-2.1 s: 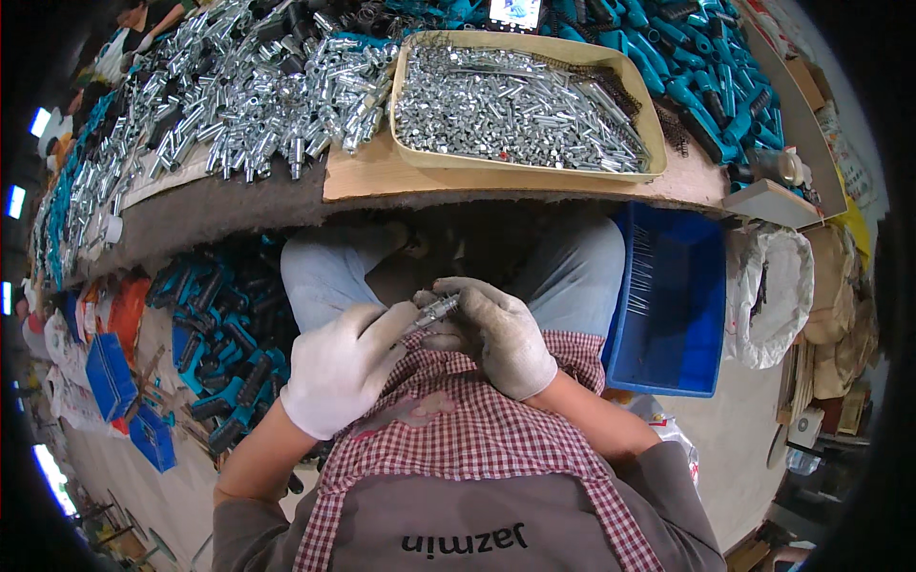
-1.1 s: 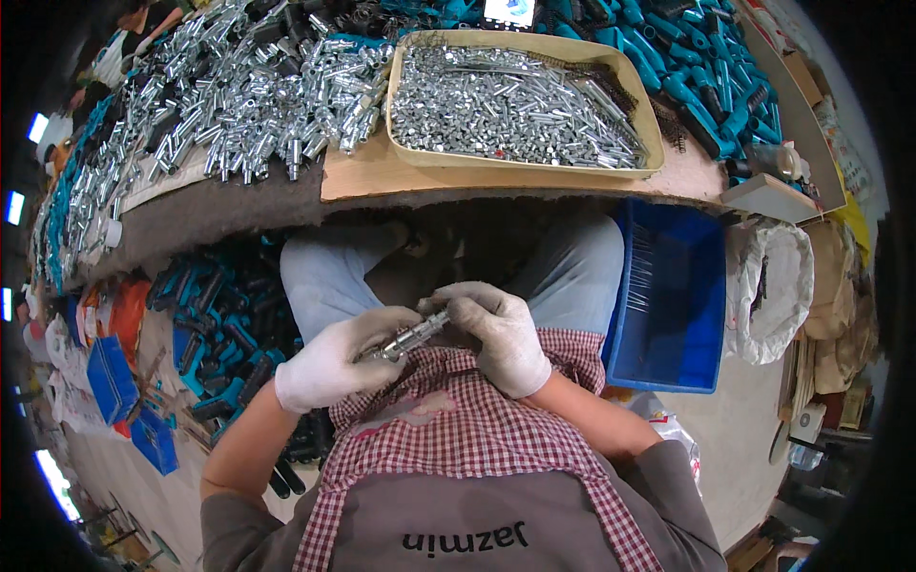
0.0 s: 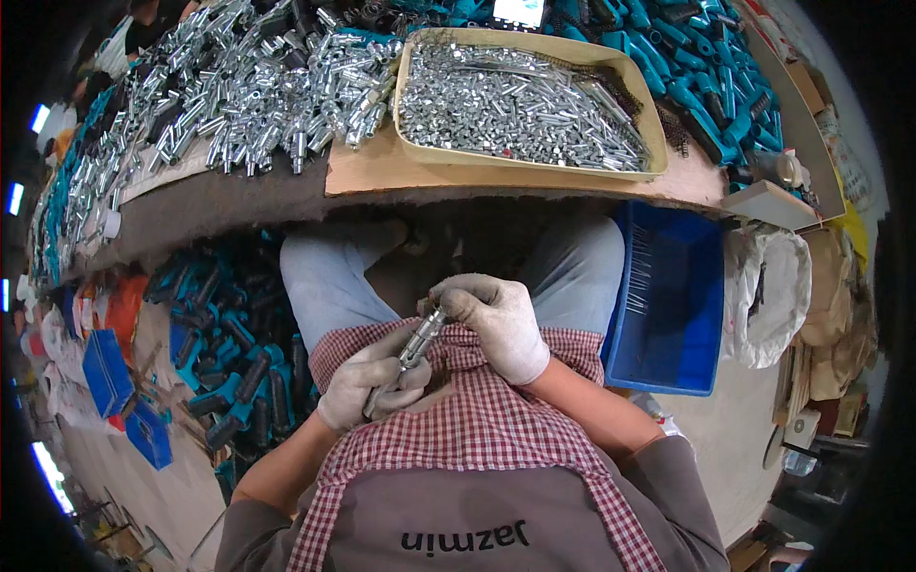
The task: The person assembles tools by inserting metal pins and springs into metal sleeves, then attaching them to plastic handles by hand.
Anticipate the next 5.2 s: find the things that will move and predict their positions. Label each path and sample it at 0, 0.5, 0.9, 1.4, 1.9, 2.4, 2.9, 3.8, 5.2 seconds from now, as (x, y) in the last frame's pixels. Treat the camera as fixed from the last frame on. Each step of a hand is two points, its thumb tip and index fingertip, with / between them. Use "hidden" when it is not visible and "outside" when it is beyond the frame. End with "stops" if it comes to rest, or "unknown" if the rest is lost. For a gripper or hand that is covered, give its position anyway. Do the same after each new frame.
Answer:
metal sleeve assembly with dark lever: (417, 343) (421, 345) (420, 349) (417, 348) (420, 346) (426, 351) (420, 307) (436, 231) (486, 291)
left hand: (402, 368)/(431, 328) (409, 372)/(435, 330) (407, 368)/(433, 329) (406, 368)/(433, 332) (411, 369)/(434, 331) (414, 374)/(439, 335) (400, 327)/(438, 295) (411, 244)/(433, 221) (468, 314)/(468, 281)
right hand: (445, 298)/(432, 296) (448, 291)/(440, 296) (446, 293)/(430, 299) (441, 300)/(425, 298) (442, 296)/(434, 297) (441, 298)/(451, 303) (444, 247)/(423, 247) (528, 94)/(519, 71) (620, 320)/(621, 314)

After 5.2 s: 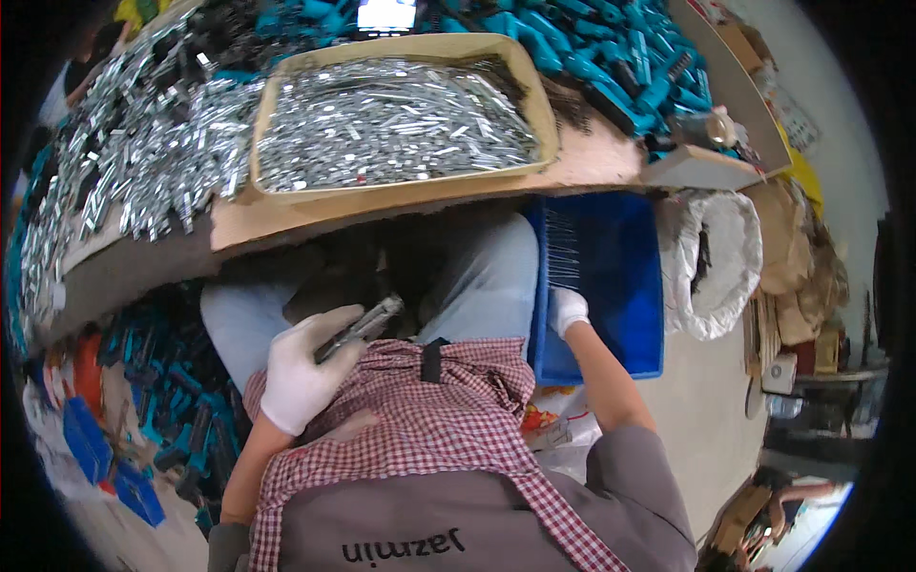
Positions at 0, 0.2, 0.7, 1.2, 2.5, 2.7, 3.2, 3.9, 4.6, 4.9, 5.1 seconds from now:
metal sleeve assembly with dark lever: (368, 322) (346, 319) (270, 320) (262, 334) (302, 367) (310, 365) (321, 359) (339, 385) (300, 323) (311, 328) (322, 321)
thin metal rod with cylindrical head: hidden (599, 247) (336, 332) (351, 307) (336, 338) hidden hidden hidden hidden hidden hidden
left hand: (354, 348)/(350, 315) (338, 353)/(329, 315) (271, 360)/(253, 320) (259, 371)/(245, 335) (295, 394)/(286, 363) (301, 394)/(293, 362) (317, 384)/(310, 358) (329, 407)/(326, 379) (295, 353)/(286, 326) (302, 352)/(291, 327) (319, 351)/(306, 322)
right hand: (550, 306)/(551, 300) (585, 254)/(585, 249) (342, 340)/(330, 314) (363, 313)/(363, 301) (340, 323)/(321, 318) (332, 334)/(314, 331) (340, 329)/(310, 335) (322, 300)/(279, 323) (558, 47)/(549, 40) (619, 55)/(627, 57) (611, 48)/(629, 48)

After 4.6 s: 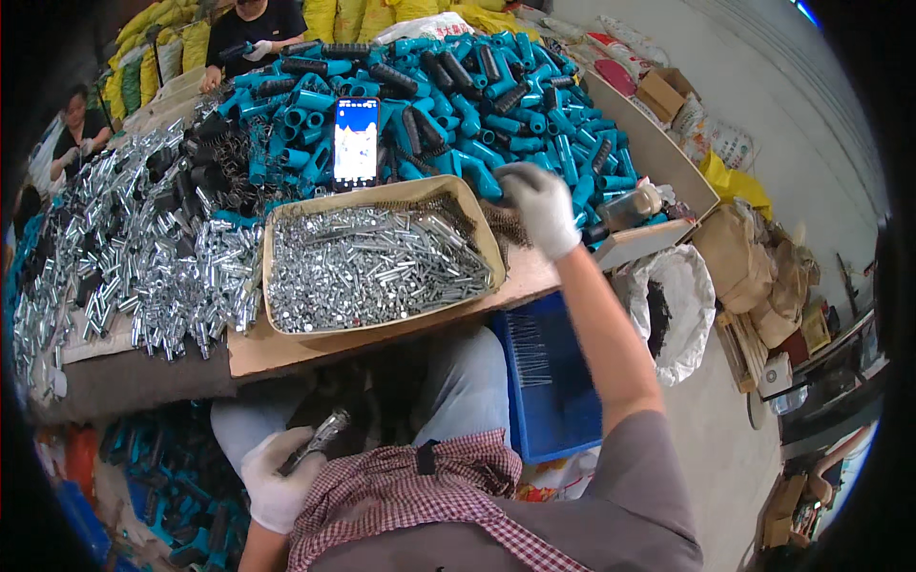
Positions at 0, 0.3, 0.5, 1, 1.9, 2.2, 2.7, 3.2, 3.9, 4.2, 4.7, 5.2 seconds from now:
metal sleeve assembly with dark lever: (321, 436) (331, 440) (341, 433) (312, 430) (324, 479) (327, 496) (371, 443) (351, 442) (345, 453) (343, 457) (338, 465) (354, 469)
teal plastic handle: hidden hidden hidden (432, 385) (379, 450) (363, 477) (366, 447) (346, 448) (317, 468) (337, 472) (335, 469) (354, 470)
left hand: (318, 461)/(308, 439) (325, 459)/(313, 439) (341, 457)/(327, 435) (314, 459)/(296, 428) (331, 502)/(321, 470) (357, 510)/(339, 467) (374, 476)/(356, 434) (350, 481)/(331, 439) (337, 478)/(318, 448) (351, 484)/(330, 459) (340, 498)/(319, 464) (346, 503)/(330, 466)
right hand: (507, 181)/(500, 174) (561, 161)/(569, 160) (554, 157)/(569, 151) (459, 380)/(435, 343) (395, 451)/(374, 429) (378, 475)/(363, 458) (347, 397)/(341, 382) (352, 281)/(361, 269) (337, 458)/(334, 452) (354, 464)/(342, 449) (371, 428)/(362, 422) (353, 469)/(350, 461)

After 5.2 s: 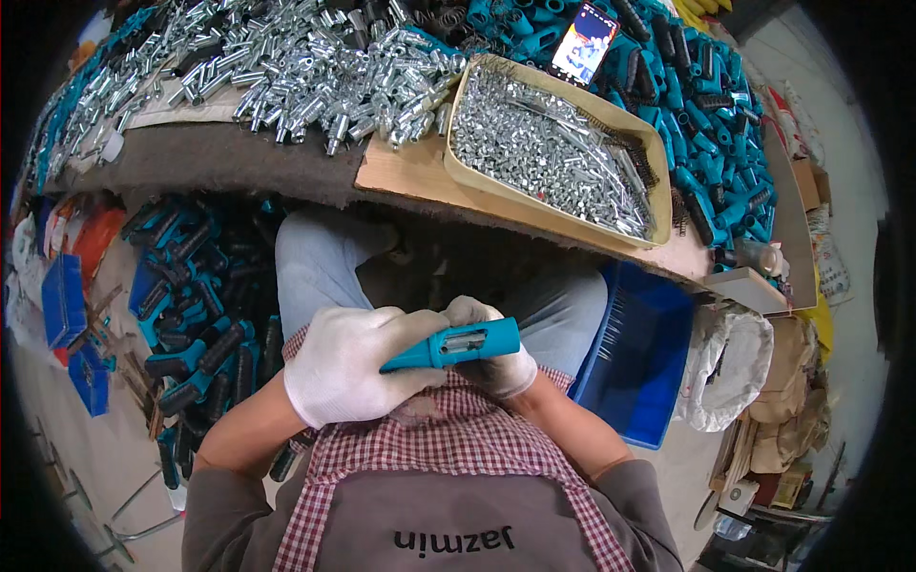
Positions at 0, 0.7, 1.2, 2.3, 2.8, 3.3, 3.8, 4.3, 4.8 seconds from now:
metal sleeve assembly with dark lever: (462, 343) (457, 356) (460, 364) (465, 357) (469, 358) (470, 357) (452, 343) hidden hidden
teal plastic handle: (454, 345) (450, 357) (452, 365) (456, 357) (460, 358) (462, 358) (446, 344) (427, 345) hidden
small metal pin: (485, 295) (500, 282) (455, 312) hidden hidden hidden (513, 312) hidden hidden
left hand: (428, 378)/(437, 328) (426, 386)/(433, 344) (436, 394)/(440, 356) (441, 381)/(452, 347) (448, 382)/(457, 349) (449, 381)/(456, 350) (433, 371)/(436, 333) (432, 368)/(431, 331) (429, 352)/(427, 324)
right hand: (449, 343)/(444, 333) (511, 287)/(504, 281) (471, 319)/(468, 303) (456, 353)/(447, 341) (454, 351)/(444, 342) (456, 353)/(449, 344) (520, 325)/(520, 313) (463, 356)/(459, 347) (450, 342)/(448, 329)

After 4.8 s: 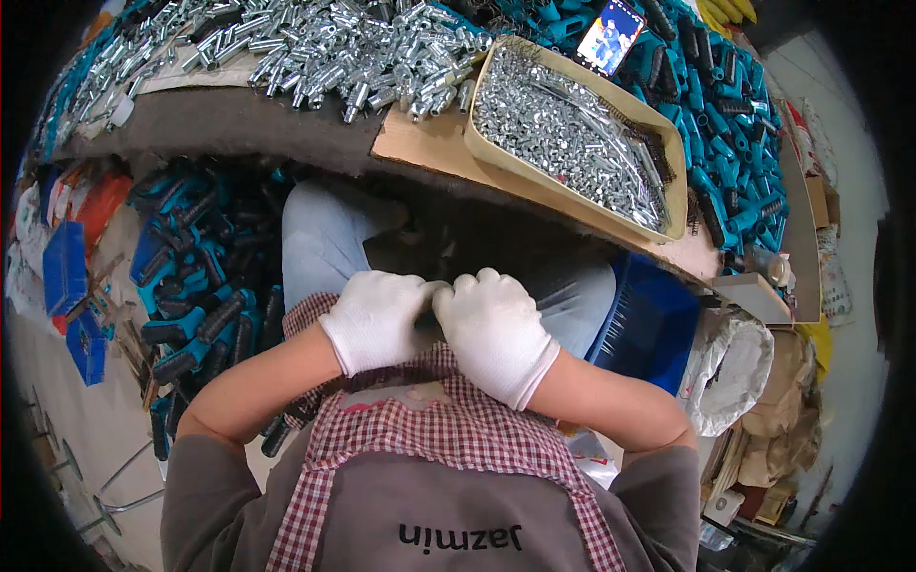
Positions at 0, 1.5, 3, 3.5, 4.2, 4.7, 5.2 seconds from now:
teal plastic handle: hidden (442, 325) (489, 291) (471, 258) (441, 282) (444, 284) (477, 260)
left hand: (435, 330)/(435, 301) (442, 357)/(457, 307) (444, 326)/(480, 258) (439, 297)/(453, 240) (434, 308)/(459, 225) (436, 309)/(452, 230) (439, 293)/(453, 230)
right hand: (457, 320)/(456, 306) (451, 345)/(459, 318) (500, 311)/(503, 293) (547, 141)/(553, 129) (467, 262)/(470, 257) (472, 305)/(463, 262) (552, 143)/(564, 130)

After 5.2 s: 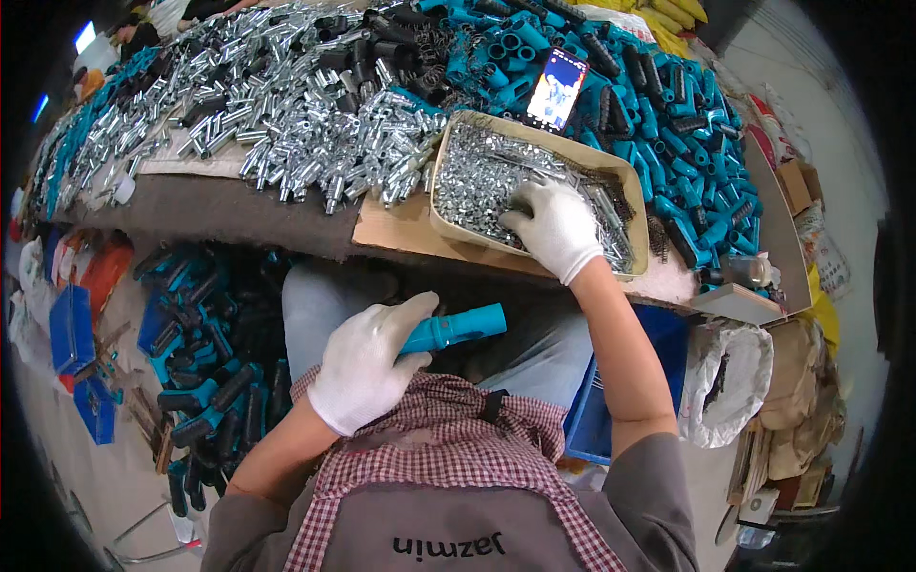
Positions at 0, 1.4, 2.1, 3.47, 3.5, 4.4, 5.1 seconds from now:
metal sleeve assembly with dark lever: hidden (357, 377) (301, 360) (399, 415) (398, 414) hidden hidden
teal plastic handle: (449, 329) (381, 300) (299, 285) (443, 360) (442, 360) (440, 359) (442, 350)
black grip sleeve: hidden hidden (355, 103) (468, 325) (468, 325) (453, 353) (462, 343)
left hand: (421, 361)/(426, 306) (364, 335)/(381, 301) (286, 312)/(314, 283) (436, 368)/(450, 355) (440, 365)/(453, 352) (445, 387)/(447, 347) (461, 374)/(458, 321)
right hand: (508, 212)/(519, 197) (368, 315)/(378, 281) (358, 96)/(354, 83) (497, 338)/(497, 321) (495, 344)/(494, 320) (607, 230)/(610, 224) (500, 322)/(500, 304)

